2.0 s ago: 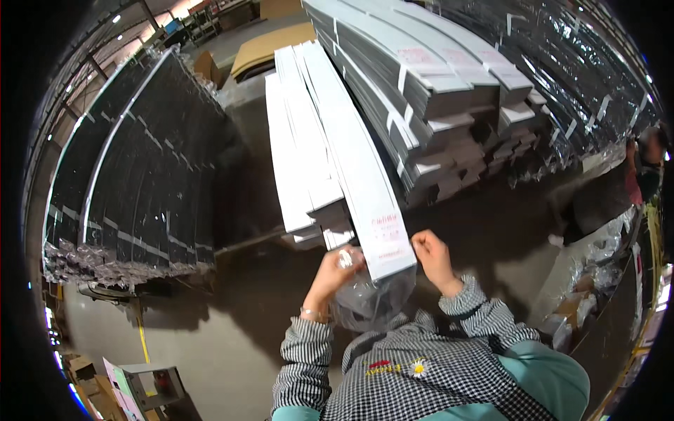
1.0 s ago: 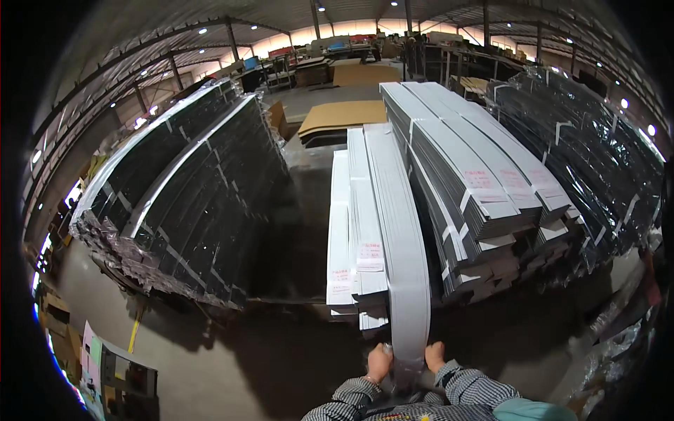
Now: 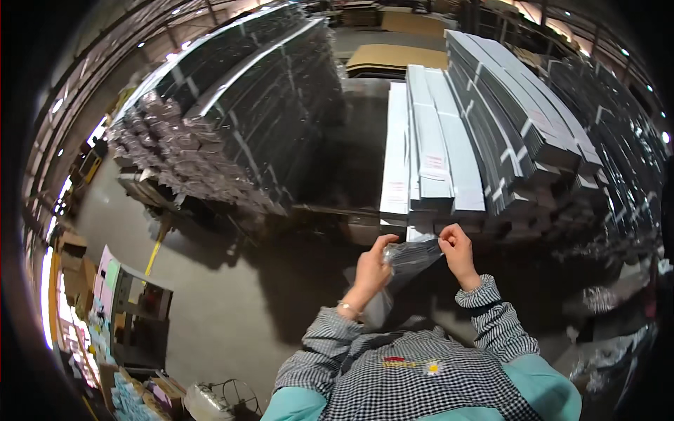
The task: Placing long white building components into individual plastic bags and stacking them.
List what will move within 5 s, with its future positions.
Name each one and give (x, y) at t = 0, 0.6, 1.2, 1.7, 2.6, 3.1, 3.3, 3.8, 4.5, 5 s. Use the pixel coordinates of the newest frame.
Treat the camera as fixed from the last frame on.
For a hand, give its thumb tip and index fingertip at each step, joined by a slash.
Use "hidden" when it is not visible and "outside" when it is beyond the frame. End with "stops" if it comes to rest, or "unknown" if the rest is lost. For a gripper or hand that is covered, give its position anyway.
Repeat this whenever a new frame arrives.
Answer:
long white strip bundle: (413, 253) (412, 254) (265, 64) (228, 64) hidden hidden hidden hidden hidden hidden
bunch of clear plastic bags: (392, 276) (187, 295) (247, 222) (267, 217) (344, 272) (396, 262) (405, 258) (407, 275) (398, 312) (412, 286)
left hand: (388, 259)/(395, 241) (144, 253)/(142, 196) (223, 203)/(224, 198) (245, 203)/(243, 192) (326, 215)/(331, 199) (379, 217)/(385, 217) (387, 213)/(392, 213) (408, 266)/(397, 260) (387, 302)/(394, 299) (410, 266)/(410, 266)
right hand: (441, 239)/(443, 238) (355, 282)/(364, 256) (288, 26)/(286, 35) (363, 129)/(376, 111) (364, 262)/(372, 254) (457, 263)/(457, 237) (394, 296)/(427, 248) (449, 260)/(454, 259) (443, 316)/(442, 312) (457, 266)/(454, 268)

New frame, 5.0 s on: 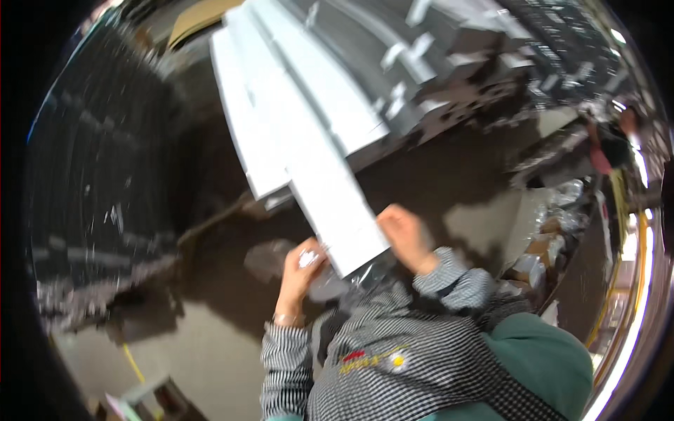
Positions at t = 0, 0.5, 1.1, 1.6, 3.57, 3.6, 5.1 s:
long white strip bundle: (305, 158) (305, 158) (269, 127) (253, 126) (184, 92) (157, 94) hidden
long white strip bundle: (321, 79) (321, 79) (321, 79) (321, 79) (321, 79) (321, 79) (294, 82)
bunch of clear plastic bags: (342, 279) (352, 267) hidden hidden (118, 399) (117, 380) (268, 352)
left hand: (325, 257)/(324, 256) (301, 223)/(295, 220) (292, 225)/(300, 221) (269, 224)/(279, 213) unknown
right hand: (379, 224)/(377, 228) (343, 190)/(344, 187) (339, 197)/(340, 207) (327, 180)/(317, 171) (236, 289)/(226, 257) (225, 279)/(216, 244) (338, 172)/(345, 140)

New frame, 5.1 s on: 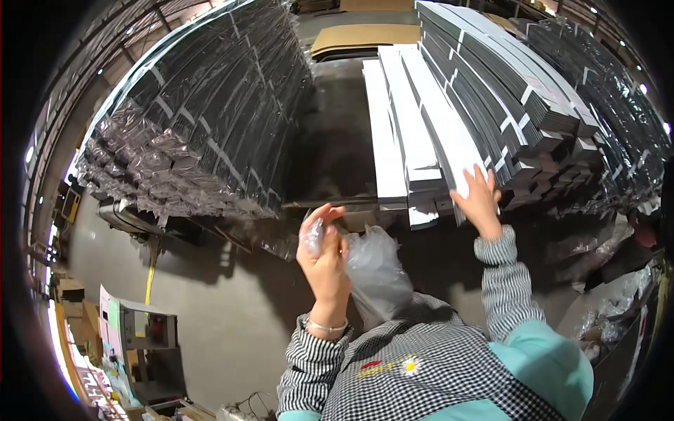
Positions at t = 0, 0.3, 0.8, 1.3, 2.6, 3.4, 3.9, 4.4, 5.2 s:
long white strip bundle: (444, 121) (455, 145) (455, 145) (455, 145) (455, 145) (449, 149) (449, 85) (442, 247) (388, 211)
bunch of clear plastic bags: (374, 272) (435, 262) (462, 245) (442, 282) (443, 248) (427, 262) hidden hidden (338, 368)
left hand: (333, 225)/(326, 206) (413, 203)/(413, 189) (446, 227)/(442, 230) (421, 276)/(429, 271) (429, 220)/(431, 213) (434, 219)/(437, 216) (430, 240)/(429, 233) (412, 258)/(416, 249) (238, 307)/(275, 314)
right hand: (455, 194)/(466, 175) (440, 250)/(452, 234) (503, 216)/(503, 229) (480, 278)/(481, 277) (481, 203)/(480, 200) (465, 218)/(462, 218) (462, 232)/(459, 220) (456, 235)/(449, 230) (376, 301)/(378, 265)

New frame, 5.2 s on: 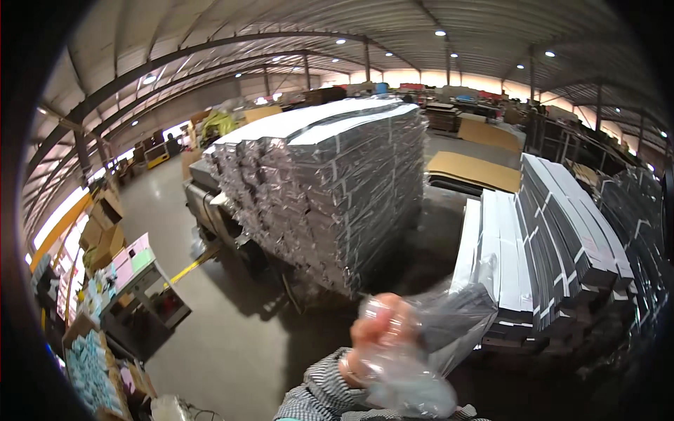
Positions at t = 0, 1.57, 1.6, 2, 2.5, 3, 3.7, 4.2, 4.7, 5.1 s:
long white strip bundle: (490, 247) (490, 254) (489, 258) (493, 280) (477, 283) (477, 283) (477, 283) (477, 283) (499, 279) (504, 238)
bunch of clear plastic bags: (405, 374) (343, 312) (344, 315) (401, 337) (430, 385) (430, 389) (438, 386) (449, 355) (432, 380) (433, 364)
left hand: (374, 311)/(387, 329) (317, 290)/(322, 289) (318, 292)/(323, 292) (393, 302)/(395, 292) (453, 348)/(456, 330) (440, 365)/(443, 365) (449, 370)/(449, 372) (452, 336)/(455, 340) (454, 348)/(455, 349) (452, 332)/(458, 328)
right hand: (404, 389)/(421, 363) (475, 294)/(490, 284) (477, 301)/(493, 291) (475, 340)/(488, 328) (473, 356)/(471, 353) (475, 375)/(470, 388) (490, 377)/(487, 378) (489, 350)/(488, 349) (473, 360)/(469, 363) (497, 344)/(491, 336)

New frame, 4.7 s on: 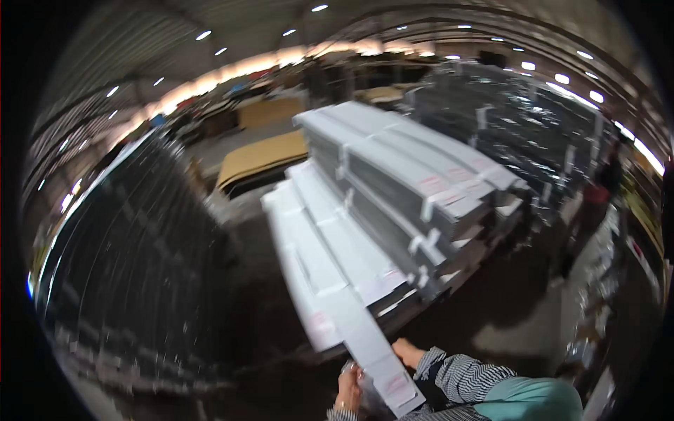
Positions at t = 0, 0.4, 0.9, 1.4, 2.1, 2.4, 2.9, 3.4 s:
long white strip bundle: (337, 295) (294, 287) outside outside (246, 309) (233, 305) (232, 299) (232, 299)
bunch of clear plastic bags: (371, 398) (352, 413) outside outside outside (242, 420) (243, 387) outside
left hand: (357, 363)/(360, 364) (338, 376)/(340, 365) outside/(304, 416) outside (209, 411)/(207, 401) (216, 409)/(222, 405) (226, 386)/(219, 378) (250, 415)/(240, 404)
right hand: (388, 348)/(387, 353) (396, 342)/(381, 341) (363, 388)/(352, 382) (310, 396)/(308, 395) (279, 376)/(284, 358) (242, 296)/(250, 294) (282, 311)/(280, 296) (349, 336)/(352, 310)

